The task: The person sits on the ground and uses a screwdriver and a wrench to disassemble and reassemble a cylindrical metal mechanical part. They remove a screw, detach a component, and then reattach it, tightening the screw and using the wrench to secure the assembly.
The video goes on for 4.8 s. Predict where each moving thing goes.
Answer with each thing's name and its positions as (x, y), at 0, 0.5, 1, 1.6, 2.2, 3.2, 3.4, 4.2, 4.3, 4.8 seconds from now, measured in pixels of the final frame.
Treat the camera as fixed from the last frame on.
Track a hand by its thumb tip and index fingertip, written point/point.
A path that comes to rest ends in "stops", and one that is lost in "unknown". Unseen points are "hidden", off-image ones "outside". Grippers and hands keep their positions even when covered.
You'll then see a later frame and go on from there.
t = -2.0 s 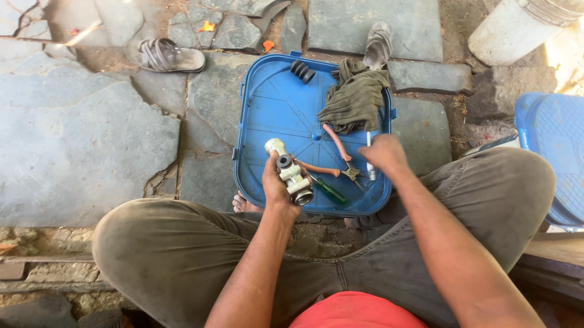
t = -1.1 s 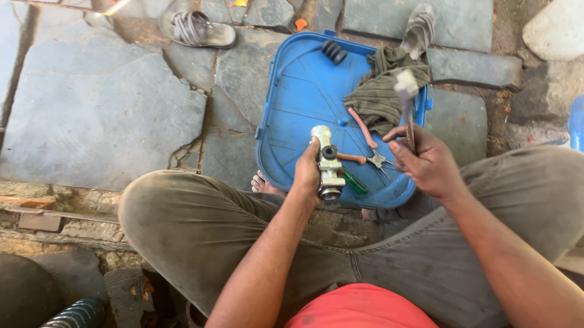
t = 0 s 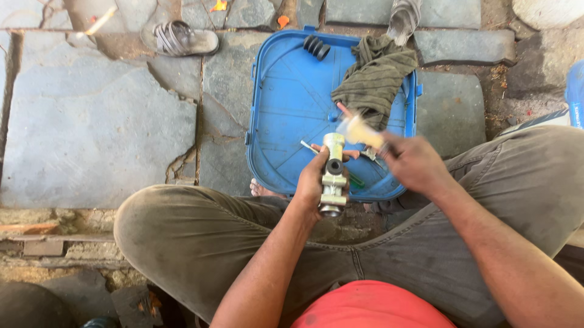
double open-ended wrench: (388, 145) (376, 161) (399, 150) (398, 158) (377, 164) (392, 158) (378, 158) (381, 161) (391, 161) (378, 157)
right hand: (381, 151)/(376, 143) (374, 160)/(368, 149) (381, 146)/(377, 142) (388, 160)/(379, 150) (383, 163)/(373, 154) (380, 159)/(376, 144) (377, 159)/(368, 145) (381, 163)/(379, 154) (385, 159)/(377, 151) (380, 158)/(374, 149)

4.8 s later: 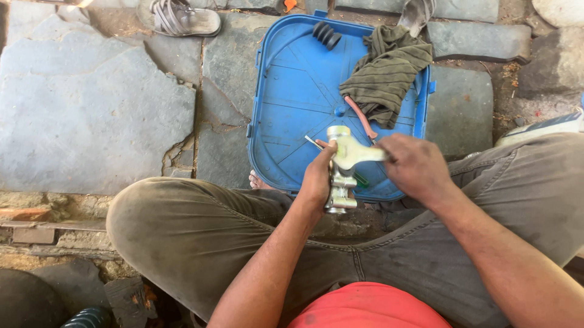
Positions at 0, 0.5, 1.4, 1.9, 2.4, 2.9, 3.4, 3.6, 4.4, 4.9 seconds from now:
silver metal hydraulic cylinder: (339, 172) (339, 170) (333, 167) (321, 162) (321, 156) (327, 147) (326, 137) (328, 134) (315, 136) (311, 130)
double open-ended wrench: (385, 154) (380, 161) (388, 158) (436, 119) (395, 145) (340, 146) stops
black ribbed rubber boot: (326, 36) (326, 36) (326, 36) (326, 36) (326, 36) (326, 36) (332, 28) (338, 25) (352, 169) (338, 153)
left hand: (331, 144)/(350, 156) (331, 144)/(350, 152) (325, 139)/(344, 149) (309, 137)/(335, 144) (305, 133)/(333, 139) (308, 129)/(327, 135) (306, 119)/(325, 122) (309, 117)/(328, 120) (293, 123)/(313, 123) (291, 119)/(311, 118)
right hand: (387, 155)/(380, 146) (379, 158)/(378, 150) (378, 161)/(376, 146) (408, 124)/(411, 127) (388, 150)/(394, 138) (382, 131)/(386, 122) (344, 42)/(359, 10) (358, 37)/(366, 10) (374, 164)/(360, 143) (356, 158)/(353, 134)

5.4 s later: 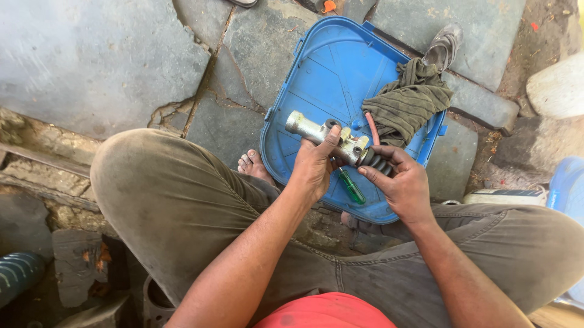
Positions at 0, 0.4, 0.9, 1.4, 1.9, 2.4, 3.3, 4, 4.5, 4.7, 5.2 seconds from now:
silver metal hydraulic cylinder: (327, 138) (329, 137) (326, 132) (332, 133) (333, 134) (328, 134) (328, 137) (326, 138) (310, 134) (304, 139) (324, 140)
black ribbed rubber boot: (379, 163) (373, 161) (361, 165) (350, 173) (348, 172) (346, 175) (345, 178) (362, 165) (375, 155) (386, 157) (443, 175)
left hand: (336, 128)/(338, 127) (334, 124)/(336, 126) (329, 119)/(327, 122) (336, 121)/(334, 123) (338, 123)/(334, 126) (339, 125)/(330, 128) (335, 128)/(330, 131) (337, 133)/(332, 130) (275, 117)/(313, 124) (269, 118)/(309, 130) (286, 114)/(331, 130)
right hand: (363, 170)/(371, 151) (364, 165)/(373, 152) (368, 168)/(377, 144) (365, 167)/(378, 146) (371, 166)/(377, 142) (361, 172)/(373, 150) (349, 174)/(365, 154) (357, 169)/(365, 149) (341, 168)/(352, 152) (342, 170)/(349, 157) (361, 178)/(387, 155)

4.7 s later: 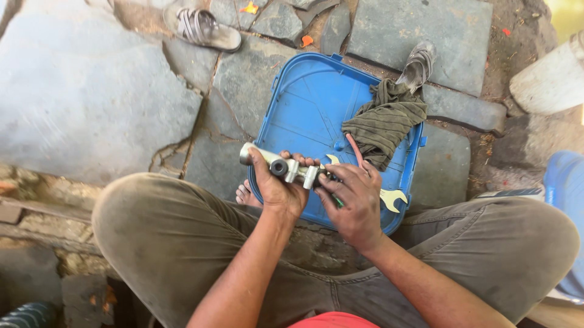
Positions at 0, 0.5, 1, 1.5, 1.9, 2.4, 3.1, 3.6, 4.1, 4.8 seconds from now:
silver metal hydraulic cylinder: (282, 167) (293, 167) (313, 177) (304, 185) (306, 184) (307, 186) (311, 184) (312, 183) (310, 179) (310, 177)
black ribbed rubber boot: (330, 180) (351, 190) (361, 204) (347, 217) (347, 218) (346, 220) (346, 222) (339, 232) (332, 233) (335, 218)
left hand: (246, 152)/(285, 158) (255, 148)/(298, 157) (285, 164)/(321, 174) (287, 171)/(311, 187) (283, 164)/(310, 184) (285, 165)/(311, 187) (291, 165)/(314, 188) (299, 164)/(317, 189) (299, 161)/(317, 186) (299, 159)/(319, 179)
right hand: (318, 192)/(321, 179) (332, 199)/(351, 174) (341, 212)/(358, 187) (338, 233)/(343, 196) (344, 223)/(346, 205) (347, 222)/(354, 210) (351, 221)/(353, 214) (345, 219)/(344, 217) (336, 224)/(333, 218) (333, 228)/(337, 207)

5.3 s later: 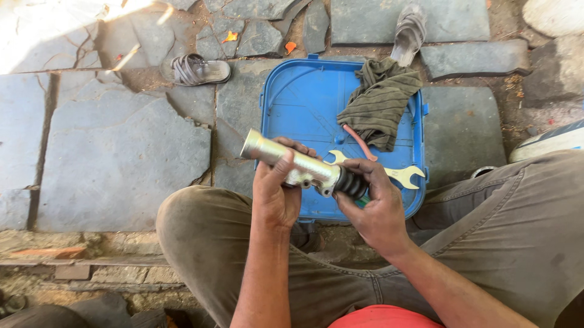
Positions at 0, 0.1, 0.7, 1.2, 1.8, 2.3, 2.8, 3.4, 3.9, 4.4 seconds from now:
silver metal hydraulic cylinder: (292, 164) (286, 165) (285, 169) (290, 174) (299, 173) (305, 170) (295, 161) (302, 156) (307, 158) (296, 158)
black ribbed rubber boot: (352, 183) (346, 181) (345, 188) (334, 192) (342, 196) (338, 199) (335, 191) (337, 184) (327, 198) (311, 200)
left hand: (287, 152)/(287, 145) (278, 145)/(283, 146) (276, 149)/(280, 152) (286, 156)/(287, 155) (290, 155)/(297, 157) (304, 156)/(305, 155) (279, 142)/(290, 141) (280, 141)/(301, 142) (293, 143)/(313, 149) (287, 143)/(305, 145)
right hand: (333, 197)/(345, 165) (332, 197)/(341, 166) (325, 203)/(326, 169) (316, 199)/(330, 173) (323, 219)/(327, 189) (326, 213)/(327, 197) (330, 219)/(319, 192) (320, 183)/(322, 179) (331, 163)/(315, 181) (314, 226)/(302, 171)

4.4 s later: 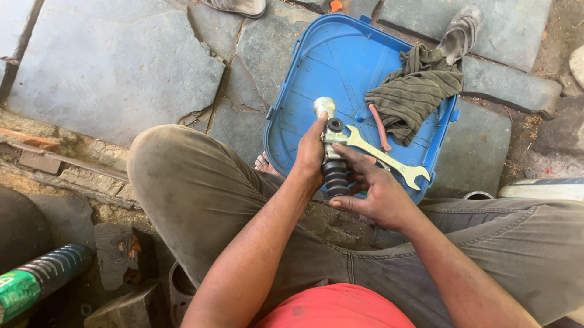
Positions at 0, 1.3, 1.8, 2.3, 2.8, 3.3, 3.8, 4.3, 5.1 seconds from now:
right hand: (332, 205)/(335, 147) (335, 192)/(337, 152) (335, 204)/(338, 151) (333, 190)/(337, 150) (331, 183)/(334, 150) (330, 184)/(335, 150) (332, 190)/(337, 151) (332, 197)/(338, 150) (330, 193)/(338, 150)

